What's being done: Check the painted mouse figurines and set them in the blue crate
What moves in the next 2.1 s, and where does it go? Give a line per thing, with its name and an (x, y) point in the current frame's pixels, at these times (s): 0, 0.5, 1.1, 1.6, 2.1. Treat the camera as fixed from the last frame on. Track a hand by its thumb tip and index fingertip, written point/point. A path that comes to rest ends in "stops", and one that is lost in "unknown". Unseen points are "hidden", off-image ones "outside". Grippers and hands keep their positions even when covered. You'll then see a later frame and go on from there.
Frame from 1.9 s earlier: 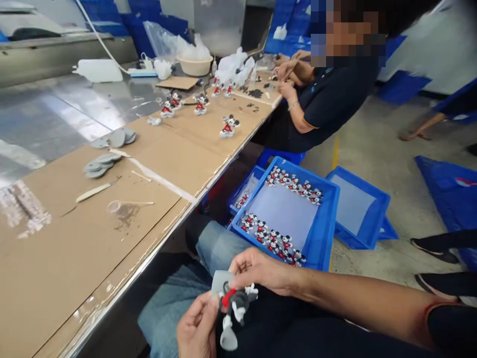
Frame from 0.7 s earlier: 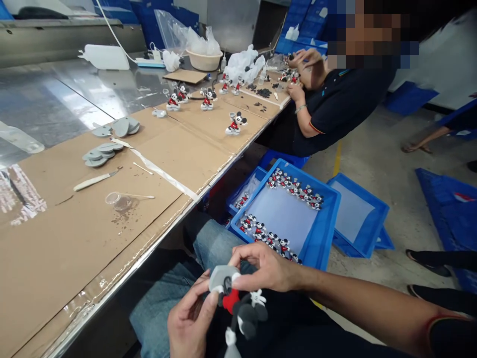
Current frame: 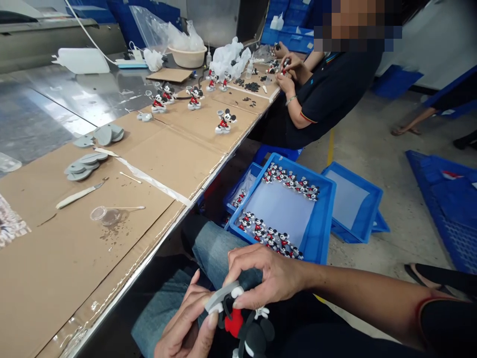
painted mouse figurine with grey base and horn: (237, 320) (238, 316) (238, 304) (287, 192) (273, 207)
left hand: (220, 312)/(220, 301) (218, 311)/(217, 298) (220, 294)/(214, 281) unknown
right hand: (237, 310)/(226, 296) (239, 305)/(228, 291) (239, 290)/(232, 279) (284, 196)/(288, 201) (275, 205)/(275, 207)

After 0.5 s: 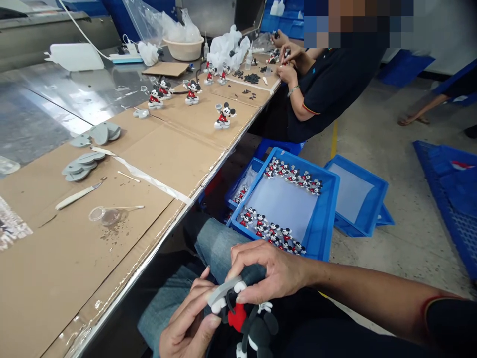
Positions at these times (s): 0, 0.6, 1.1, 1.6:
painted mouse figurine with grey base and horn: (239, 315) (239, 303) (289, 187) (274, 203)
left hand: (219, 311)/(218, 297) (221, 293)/(215, 280) unknown
right hand: (240, 304)/(229, 290) (241, 289)/(234, 278) (286, 191)/(290, 196) (277, 201)/(277, 203)

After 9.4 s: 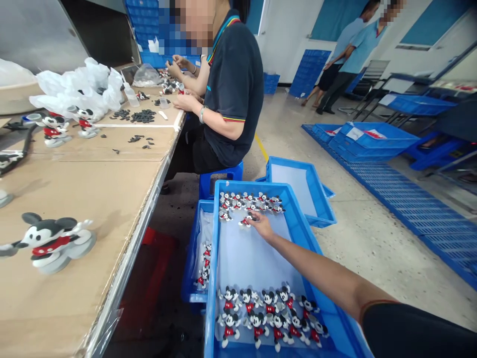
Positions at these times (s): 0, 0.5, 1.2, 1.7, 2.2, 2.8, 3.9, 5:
painted mouse figurine with grey base and horn: (249, 218) outside hidden hidden hidden hidden hidden hidden

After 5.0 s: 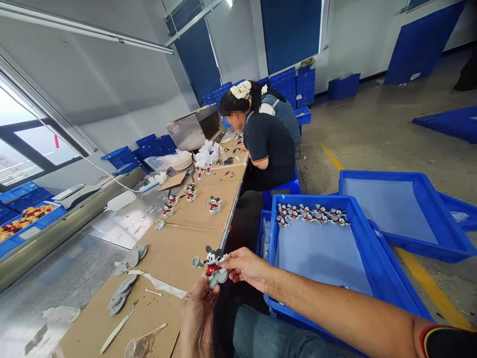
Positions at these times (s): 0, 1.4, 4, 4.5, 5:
painted mouse figurine with grey base and horn: (214, 267) (242, 277) (282, 216) (283, 227) (284, 244)
left hand: (208, 275)/(207, 273) (236, 283)/(238, 281) unknown
right hand: (218, 264)/(221, 268) (247, 275)/(251, 279) (280, 218)/(283, 216) unknown

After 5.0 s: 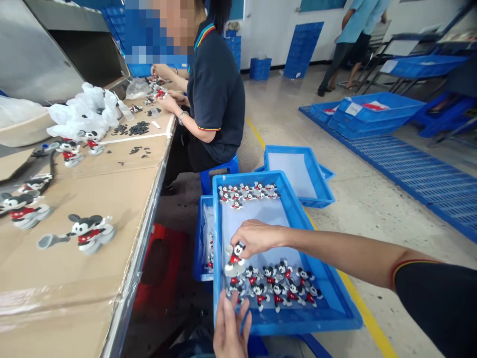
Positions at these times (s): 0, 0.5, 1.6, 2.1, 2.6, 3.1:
painted mouse figurine with grey base and horn: (236, 259) (238, 318) (209, 321) (207, 343) (204, 336) (205, 346)
left hand: (224, 296)/(226, 289) (230, 319)/(232, 308) (204, 331)/(207, 316) (202, 344)/(202, 331) (193, 342)/(191, 315) (200, 344)/(205, 332)
right hand: (241, 255)/(234, 253) (239, 319)/(214, 283) (221, 323)/(217, 317) (217, 341)/(217, 330) (215, 336)/(214, 330) (216, 342)/(214, 333)

